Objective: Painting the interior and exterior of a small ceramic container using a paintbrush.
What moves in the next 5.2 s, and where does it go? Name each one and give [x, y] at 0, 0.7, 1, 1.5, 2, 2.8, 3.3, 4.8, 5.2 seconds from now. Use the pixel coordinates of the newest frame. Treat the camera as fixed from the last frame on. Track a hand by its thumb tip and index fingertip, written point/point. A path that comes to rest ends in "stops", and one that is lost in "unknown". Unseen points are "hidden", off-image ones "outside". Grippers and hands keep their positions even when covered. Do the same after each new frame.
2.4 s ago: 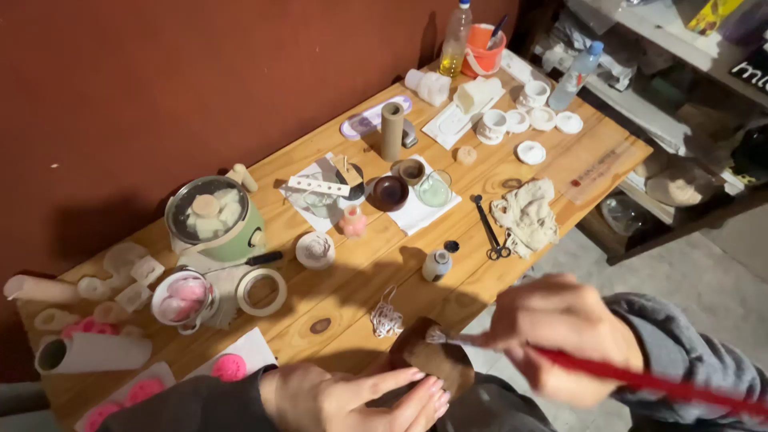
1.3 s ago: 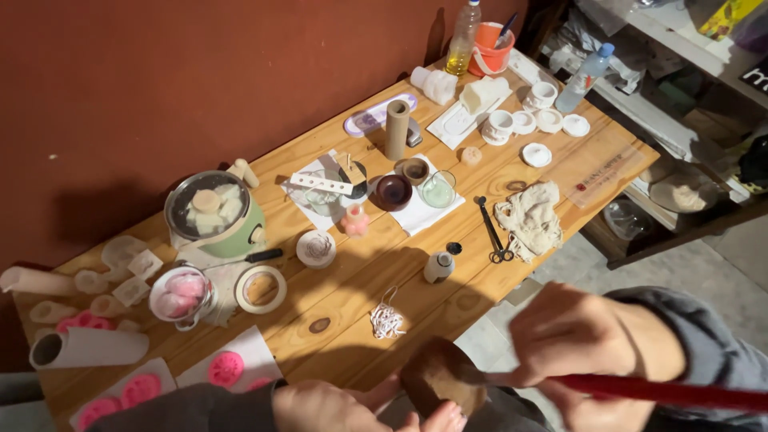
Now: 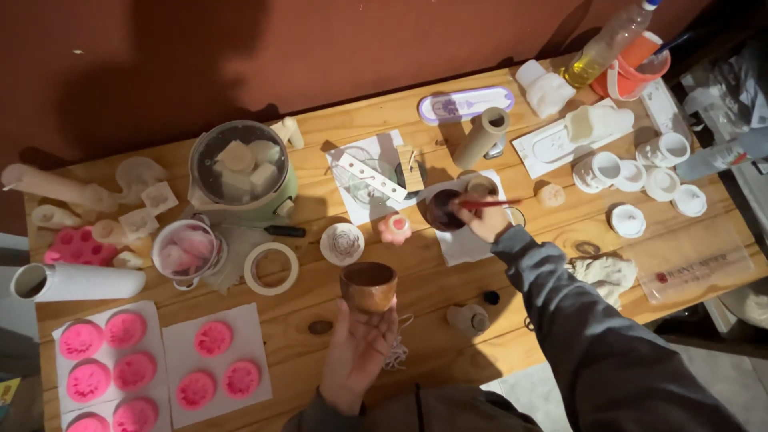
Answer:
small brown ceramic bowl: [368, 288] [370, 293] [368, 292] [359, 368] [404, 416] outside outside outside outside
red-handled paintbrush: [482, 204] [465, 195] [478, 187] outside outside outside outside outside outside
left hand: [341, 302]/[376, 292] [342, 309]/[374, 303] [339, 308]/[372, 314] [340, 386]/[398, 378] outside/[447, 411] outside outside outside outside
right hand: [456, 208]/[454, 203] [454, 197]/[450, 193] [467, 189]/[469, 197] outside outside outside outside outside outside

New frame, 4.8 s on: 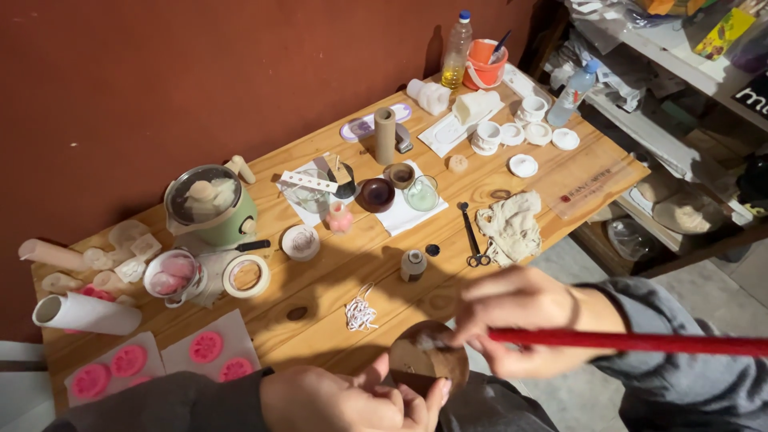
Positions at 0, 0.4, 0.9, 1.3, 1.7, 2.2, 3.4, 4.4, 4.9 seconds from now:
small brown ceramic bowl: [428, 358] [425, 359] [425, 358] [420, 342] [415, 331] [408, 316] [431, 382] stops
red-handled paintbrush: [588, 340] [602, 348] [612, 372] [599, 417] [554, 415] [611, 325] [606, 292] [601, 255] [618, 323]
left hand: [378, 378]/[384, 366] [381, 366]/[426, 381] [379, 363]/[416, 378] [386, 367]/[423, 361] [372, 365]/[413, 348] [374, 356]/[412, 342] [400, 425]/[377, 405] [398, 412]/[397, 404] [387, 415]/[387, 410]
right hand: [475, 343]/[462, 348] [500, 365]/[481, 365] [508, 381]/[494, 386] [513, 394]/[500, 400] [507, 384]/[489, 388] [517, 324]/[503, 327] [508, 332]/[509, 337] [507, 289]/[517, 303] [535, 339]/[526, 347]

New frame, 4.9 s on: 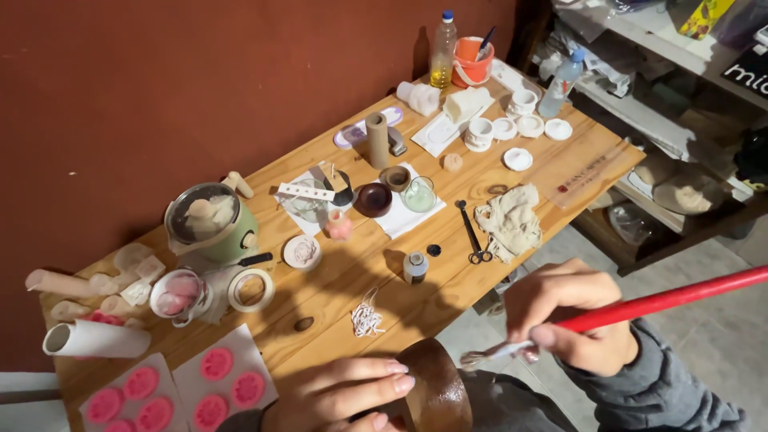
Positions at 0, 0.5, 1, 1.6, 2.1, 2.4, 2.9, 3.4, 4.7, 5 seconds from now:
small brown ceramic bowl: [432, 386] [433, 385] [435, 386] [380, 312] [358, 281] [362, 279] [365, 261] [366, 257] [404, 302] [382, 320]
red-handled paintbrush: [612, 314] [612, 327] [611, 325] [565, 284] [513, 345] [476, 373] [468, 363] [461, 367] [504, 285] [531, 283]
left hand: [390, 422]/[389, 417] [391, 423]/[388, 417] [399, 422]/[398, 412] [346, 334]/[377, 291] [332, 307]/[354, 273] [335, 306]/[374, 274] [352, 293]/[340, 257] [359, 288]/[334, 249] [354, 305]/[395, 282] [343, 316]/[384, 303]
right hand: [531, 336]/[522, 344] [526, 346]/[518, 349] [524, 342]/[523, 347] [517, 282]/[502, 264] [457, 313]/[446, 305] [432, 355]/[424, 341] [445, 343]/[442, 330] [428, 345]/[427, 336] [417, 295]/[429, 306] [466, 291]/[465, 281]

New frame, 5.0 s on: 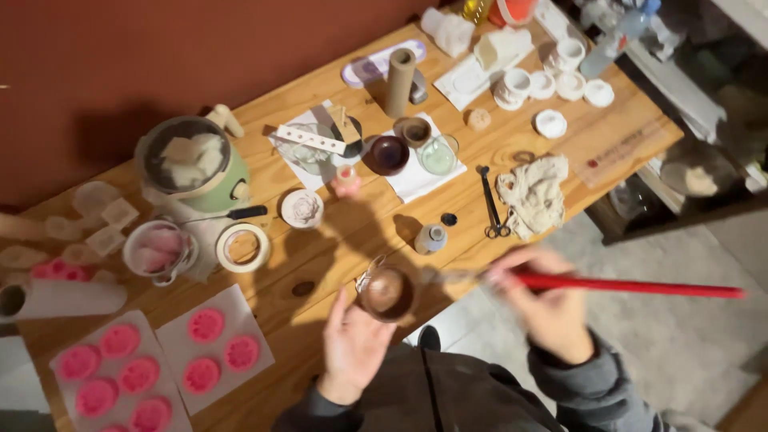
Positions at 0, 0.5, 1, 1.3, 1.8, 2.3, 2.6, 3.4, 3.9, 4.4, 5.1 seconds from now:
small brown ceramic bowl: [386, 293] [354, 271] [353, 246] [365, 232] [360, 244] [351, 254] [345, 259] [345, 265] [327, 242] [320, 199] [334, 219]
red-handled paintbrush: [576, 283] [571, 210] [461, 192] [445, 197] [467, 172] [371, 89] [375, 82] [356, 76] [351, 89] [476, 81] [517, 182]
left hand: [343, 286]/[389, 273] [313, 270]/[351, 256] [319, 245]/[352, 234] [333, 229]/[368, 220] [326, 244]/[357, 234] [316, 258]/[354, 241] [312, 270]/[338, 248] [313, 276]/[342, 254] [289, 263]/[319, 236] [290, 222]/[297, 214] [294, 237]/[319, 226]
right hand: [495, 280]/[496, 269] [542, 208]/[542, 199] [452, 186]/[448, 180] [444, 196]/[436, 192] [454, 167]/[445, 166] [370, 103]/[367, 99] [376, 100]/[378, 100] [358, 93]/[362, 91] [355, 107]/[363, 105] [484, 69]/[475, 75] [520, 179]/[514, 173]

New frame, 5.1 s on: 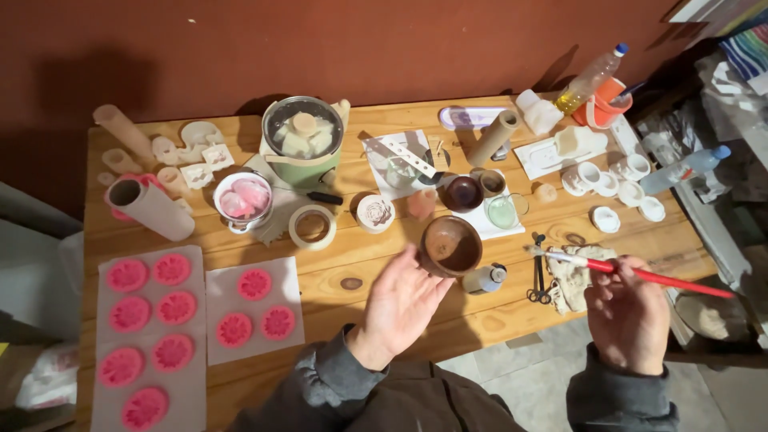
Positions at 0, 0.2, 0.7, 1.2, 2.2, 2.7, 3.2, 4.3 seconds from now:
small brown ceramic bowl: [450, 246] [451, 240] [462, 231] [465, 236] [460, 337] [462, 370] [465, 409] outside
red-handled paintbrush: [624, 271] [566, 361] [500, 355] [569, 370] [687, 342] [641, 401] [676, 426] [610, 373]
left hand: [408, 249]/[433, 247] [387, 241]/[432, 245] [390, 240]/[454, 228] [443, 255]/[448, 257] [433, 341]/[458, 310] unknown
right hand: [627, 269]/[623, 262] [553, 349]/[551, 346] [494, 360]/[492, 347] [563, 372]/[566, 366] [633, 335]/[622, 319] [568, 391]/[558, 382] [593, 411]/[585, 403] [570, 365]/[560, 385]

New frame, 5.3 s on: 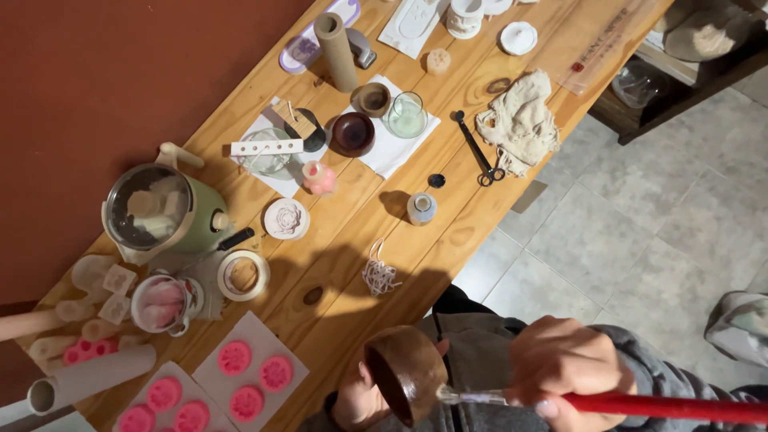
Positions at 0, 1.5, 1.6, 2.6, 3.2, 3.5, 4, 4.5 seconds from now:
small brown ceramic bowl: [406, 374] [420, 378] [422, 383] [400, 343] [403, 346] [402, 343] [402, 341] [409, 348]
red-handled paintbrush: [606, 404] [592, 260] [587, 256] [575, 365] [575, 341] [586, 347] [582, 383] [595, 380]
left hand: [367, 366]/[415, 333] [378, 377]/[430, 362] [378, 379]/[437, 356] [369, 347]/[372, 293] [371, 354]/[372, 290] [369, 352]/[370, 288] [375, 355]/[367, 290] [379, 357]/[370, 289]
right hand: [532, 391]/[546, 399] [497, 294]/[492, 320] [496, 286]/[493, 311] [486, 342]/[474, 341] [478, 327]/[474, 336] [508, 349]/[491, 339] [483, 358]/[485, 355] [488, 360]/[487, 362]

